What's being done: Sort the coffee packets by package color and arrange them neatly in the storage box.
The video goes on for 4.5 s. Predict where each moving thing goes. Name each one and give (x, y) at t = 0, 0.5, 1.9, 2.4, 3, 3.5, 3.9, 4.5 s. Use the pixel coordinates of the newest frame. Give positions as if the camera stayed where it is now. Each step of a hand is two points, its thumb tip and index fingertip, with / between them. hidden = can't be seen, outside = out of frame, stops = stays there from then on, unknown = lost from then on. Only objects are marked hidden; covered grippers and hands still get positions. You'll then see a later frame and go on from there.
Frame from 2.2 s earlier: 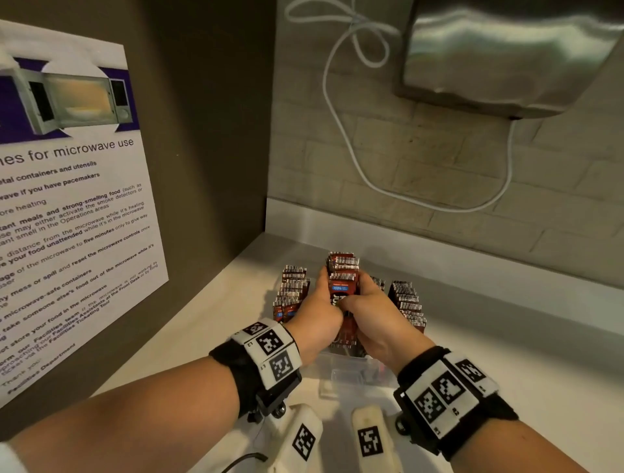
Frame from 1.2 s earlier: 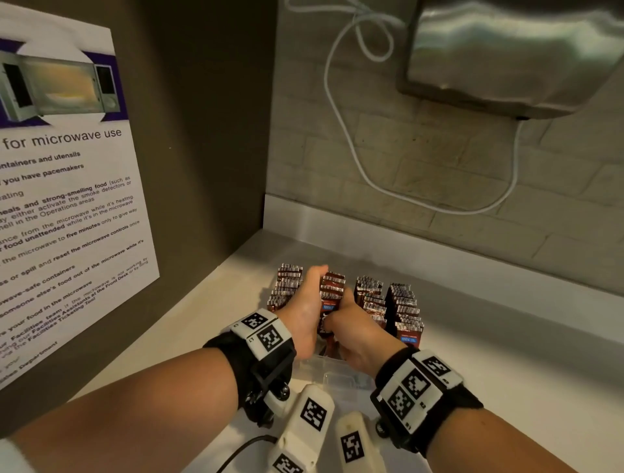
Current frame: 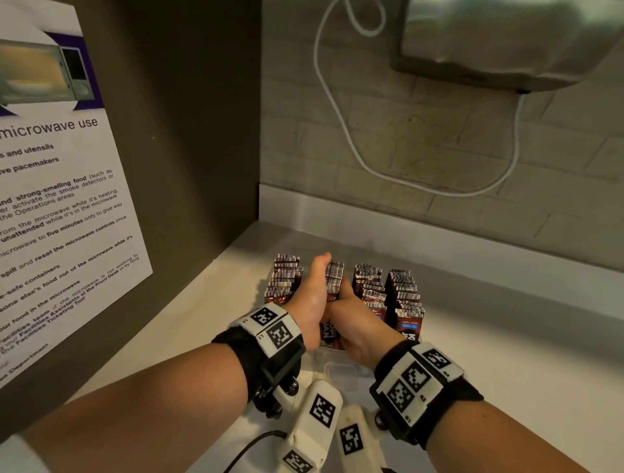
left hand: (334, 252)/(328, 269) (328, 248)/(324, 267) (290, 312)/(293, 290) (277, 310)/(294, 291) (275, 324)/(290, 299) (335, 265)/(344, 264) (374, 250)/(399, 289) (377, 249)/(389, 290)
right hand: (316, 316)/(336, 269) (314, 315)/(342, 270) (269, 293)/(294, 269) (267, 294)/(286, 265) (261, 277)/(297, 257) (374, 275)/(365, 280) (376, 291)/(370, 313) (373, 274)/(358, 298)

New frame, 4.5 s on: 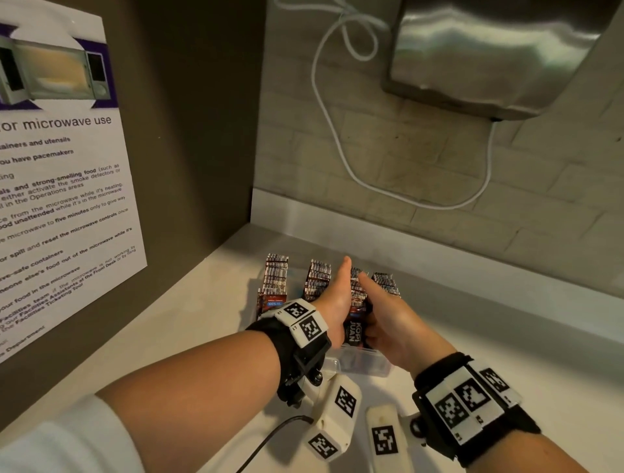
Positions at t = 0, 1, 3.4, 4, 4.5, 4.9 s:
left hand: (362, 251)/(372, 292) (358, 255)/(359, 282) (344, 232)/(334, 252) (391, 259)/(401, 289) (372, 267)/(377, 263) (280, 292)/(282, 278)
right hand: (357, 274)/(343, 297) (349, 261)/(347, 280) (371, 236)/(369, 237) (413, 271)/(392, 291) (400, 298)/(404, 288) (391, 329)/(392, 317)

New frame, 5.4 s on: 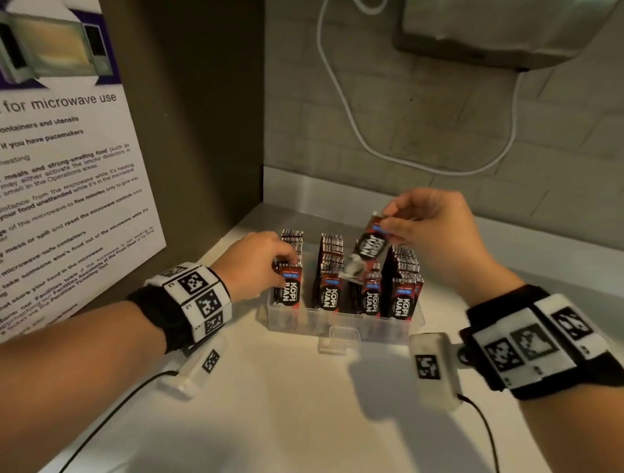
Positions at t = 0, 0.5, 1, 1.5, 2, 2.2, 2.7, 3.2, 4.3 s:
bunch of red and black coffee packets: (331, 273) (331, 273) (331, 273) (331, 273) (331, 273) (331, 273) (326, 268) (331, 258) (332, 269)
single red and black Kopi Juan packet: (367, 249) (290, 288) (288, 289) (286, 282) (286, 286) (288, 290) hidden hidden hidden
left hand: (288, 281)/(298, 260) (280, 275)/(290, 244) (287, 300)/(292, 273) (288, 292)/(289, 246) (279, 300)/(276, 258) (278, 258)/(273, 227) (328, 212)/(324, 243) (329, 204)/(332, 244) (338, 310)/(349, 280)
right hand: (382, 228)/(387, 220) (288, 272)/(290, 270) (299, 282)/(307, 284) (292, 290)/(292, 286) (292, 294)/(298, 286) (326, 254)/(333, 258) (330, 289)/(338, 291) (334, 288)/(334, 287) (398, 286)/(395, 274)

